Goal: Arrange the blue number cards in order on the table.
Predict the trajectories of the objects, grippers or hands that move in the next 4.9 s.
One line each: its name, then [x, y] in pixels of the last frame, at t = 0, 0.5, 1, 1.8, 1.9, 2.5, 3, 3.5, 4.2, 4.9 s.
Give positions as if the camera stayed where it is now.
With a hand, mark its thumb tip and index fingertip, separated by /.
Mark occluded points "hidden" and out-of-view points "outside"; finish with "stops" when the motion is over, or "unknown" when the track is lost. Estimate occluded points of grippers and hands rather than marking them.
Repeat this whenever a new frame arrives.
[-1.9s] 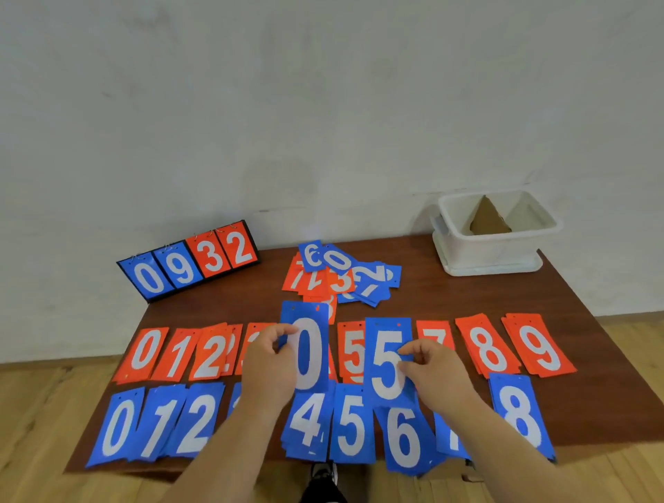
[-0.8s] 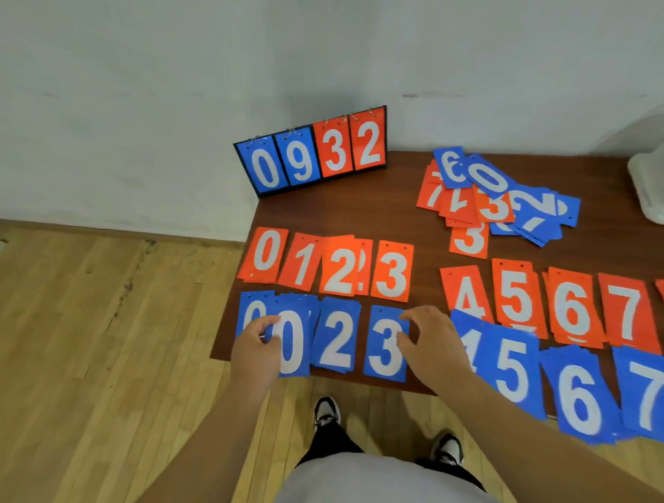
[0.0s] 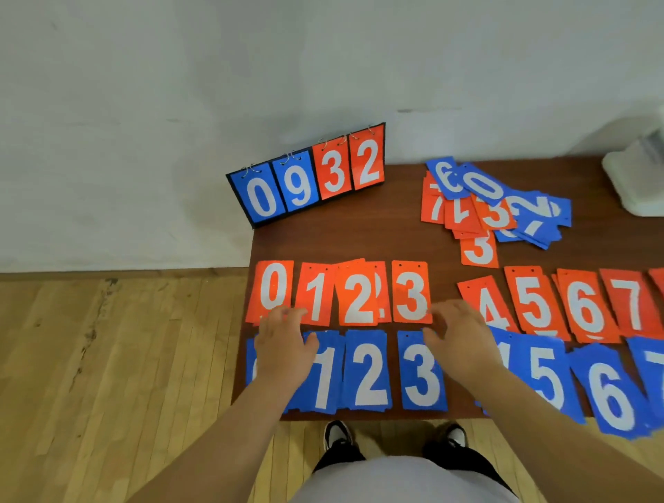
red number 3 card: [478, 250] [478, 250] [482, 250] [468, 259] [467, 261] [407, 303] [340, 338] [314, 370] [417, 287] [417, 282]
blue number 2 card: [529, 206] [529, 206] [524, 207] [589, 204] [608, 203] [512, 281] [456, 327] [367, 375] stops
left hand: [314, 331]/[305, 310] [459, 264]/[438, 244] [488, 256]/[460, 230] [466, 263]/[462, 252] [464, 265]/[464, 252] [393, 316]/[396, 300] [330, 351]/[321, 344] [301, 387]/[300, 376] [412, 294]/[410, 284] [462, 225]/[435, 212]
right hand: [425, 327]/[429, 307] [560, 267]/[560, 253] [539, 216]/[549, 189] [618, 215]/[622, 202] [630, 218]/[636, 201] [536, 309]/[543, 292] [490, 350]/[483, 334] [387, 390]/[394, 384] [530, 325]/[528, 319] [576, 232]/[584, 222]

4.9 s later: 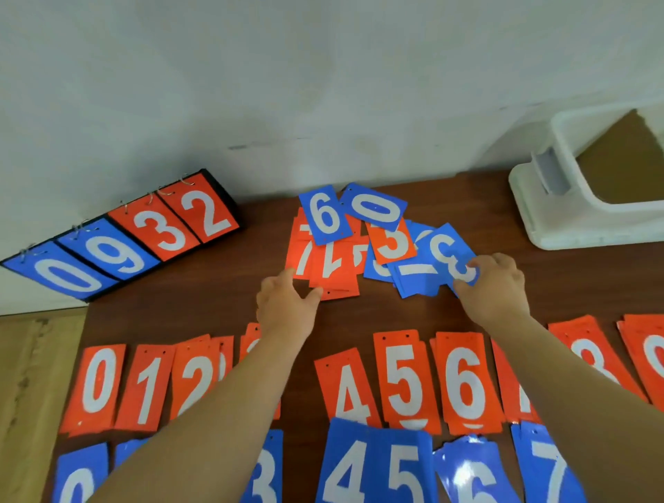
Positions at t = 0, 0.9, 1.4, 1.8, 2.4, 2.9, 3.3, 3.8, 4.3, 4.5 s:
red number 7 card: [301, 256] [284, 275] [194, 391] [100, 454] [41, 479] [114, 489] [157, 480] [278, 454] [481, 399] [521, 368]
blue number 3 card: [452, 257] [457, 280] [338, 349] outside [135, 481] [270, 464] [258, 470] [250, 464] stops
left hand: [319, 286]/[291, 269] [279, 286]/[268, 268] [166, 410]/[173, 394] [48, 500]/[45, 490] outside outside outside outside/[227, 490] [471, 430]/[480, 415] [521, 392]/[528, 377]
right hand: [458, 283]/[471, 266] [467, 292]/[473, 282] [349, 388]/[345, 364] outside outside outside/[239, 479] [230, 498]/[249, 459] [275, 497]/[270, 476] [524, 430]/[520, 404] [574, 391]/[570, 364]

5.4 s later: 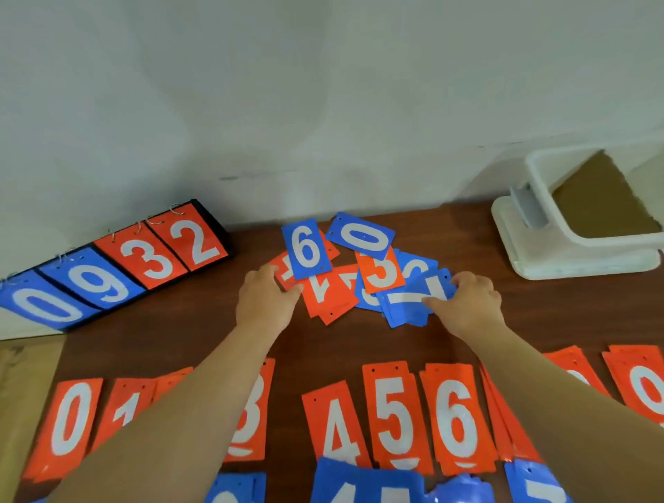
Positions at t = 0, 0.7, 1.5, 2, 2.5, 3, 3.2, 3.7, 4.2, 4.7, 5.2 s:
blue number 9 card: [306, 248] [317, 238] outside outside outside outside outside outside outside outside outside
blue number 7 card: [417, 296] [434, 295] [550, 451] outside outside outside outside outside outside outside outside
left hand: [302, 283]/[277, 268] [319, 267]/[309, 245] outside outside outside outside outside outside outside/[549, 493] outside/[487, 482] [328, 410]/[295, 377]
right hand: [424, 299]/[454, 284] [450, 303]/[460, 288] [602, 438]/[591, 424] outside outside outside outside outside outside [662, 498]/[649, 451] [474, 376]/[474, 338]

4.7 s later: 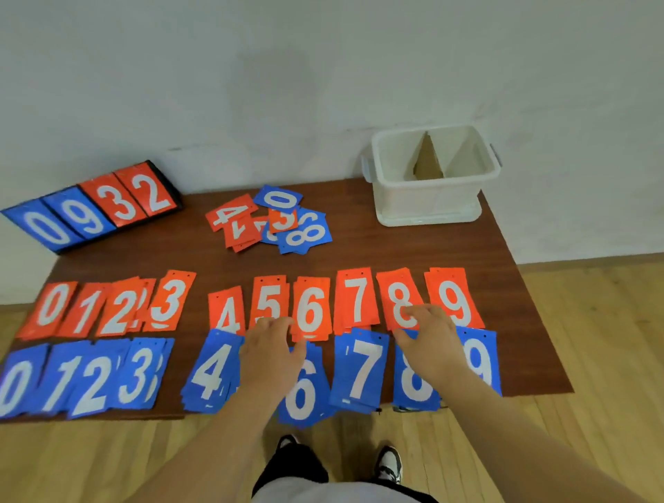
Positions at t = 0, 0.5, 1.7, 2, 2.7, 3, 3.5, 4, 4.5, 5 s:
red number 4 card: [230, 213] [230, 213] [226, 208] [194, 204] [294, 325] [320, 368] [300, 380] [292, 336] [233, 305] [212, 293]
blue number 8 card: [305, 235] [305, 235] [305, 236] [310, 224] [437, 329] [438, 362] [419, 367] [417, 361] stops
left hand: [303, 336]/[293, 320] [206, 282]/[191, 265] [221, 220]/[217, 209] [191, 212]/[192, 202] [281, 333]/[289, 312] [306, 371]/[310, 351] [290, 386]/[290, 368] [281, 340]/[287, 326] [220, 313]/[225, 299] [202, 304]/[205, 294]
right hand: [398, 329]/[404, 308] [305, 265]/[316, 248] [306, 237]/[318, 224] [323, 218]/[320, 212] [462, 341]/[457, 329] [445, 390]/[446, 379] [418, 393]/[428, 380] [321, 343]/[325, 330] [253, 311]/[250, 300] [229, 293]/[233, 286]

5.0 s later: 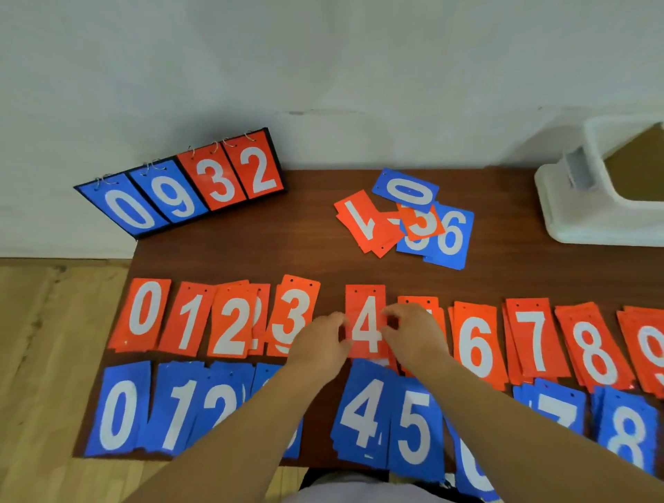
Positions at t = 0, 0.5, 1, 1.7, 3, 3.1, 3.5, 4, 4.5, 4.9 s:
red number 1 card: [362, 219] [362, 219] [370, 221] [351, 272] [462, 383] [371, 424] [251, 395] [270, 364] [167, 342] [183, 308]
blue number 9 card: [450, 235] [450, 235] [451, 235] [484, 250] [486, 416] [422, 424] [296, 399] [320, 360] [289, 336] [284, 338]
left hand: [353, 336]/[349, 318] [354, 235]/[342, 211] [364, 222]/[359, 204] [332, 280]/[328, 255] [472, 461]/[446, 412] [409, 459]/[381, 415] [270, 444]/[242, 411] [266, 406]/[271, 379] [145, 367]/[144, 340] [171, 327]/[172, 313]
right hand: [383, 322]/[382, 310] [434, 252]/[452, 241] [433, 253]/[455, 246] [499, 267]/[496, 255] [568, 411]/[579, 371] [486, 419]/[494, 381] [308, 410]/[309, 386] [328, 370]/[319, 348] [292, 341]/[279, 321] [279, 341]/[270, 320]

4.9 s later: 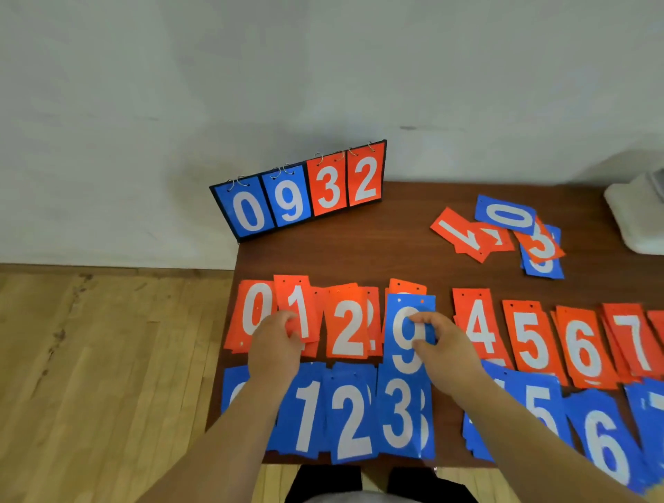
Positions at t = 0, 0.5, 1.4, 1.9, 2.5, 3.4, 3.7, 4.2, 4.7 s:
blue number 9 card: [409, 338] [452, 359] outside outside outside stops
red number 1 card: [462, 233] [462, 233] [462, 233] [462, 233] [462, 233] [476, 240] [478, 237] outside outside
red number 3 card: [538, 243] [538, 243] [538, 243] [538, 243] [538, 243] [560, 239] [607, 248] outside outside
left hand: [298, 327]/[296, 314] [433, 361]/[443, 348] outside outside [543, 292]/[524, 270] [463, 229]/[465, 210] [465, 234]/[455, 220] [662, 304]/outside outside
right hand: [421, 339]/[411, 319] [479, 363]/[472, 340] outside outside [640, 310]/[632, 293] [563, 243]/[568, 238] [617, 257]/[618, 251] outside outside

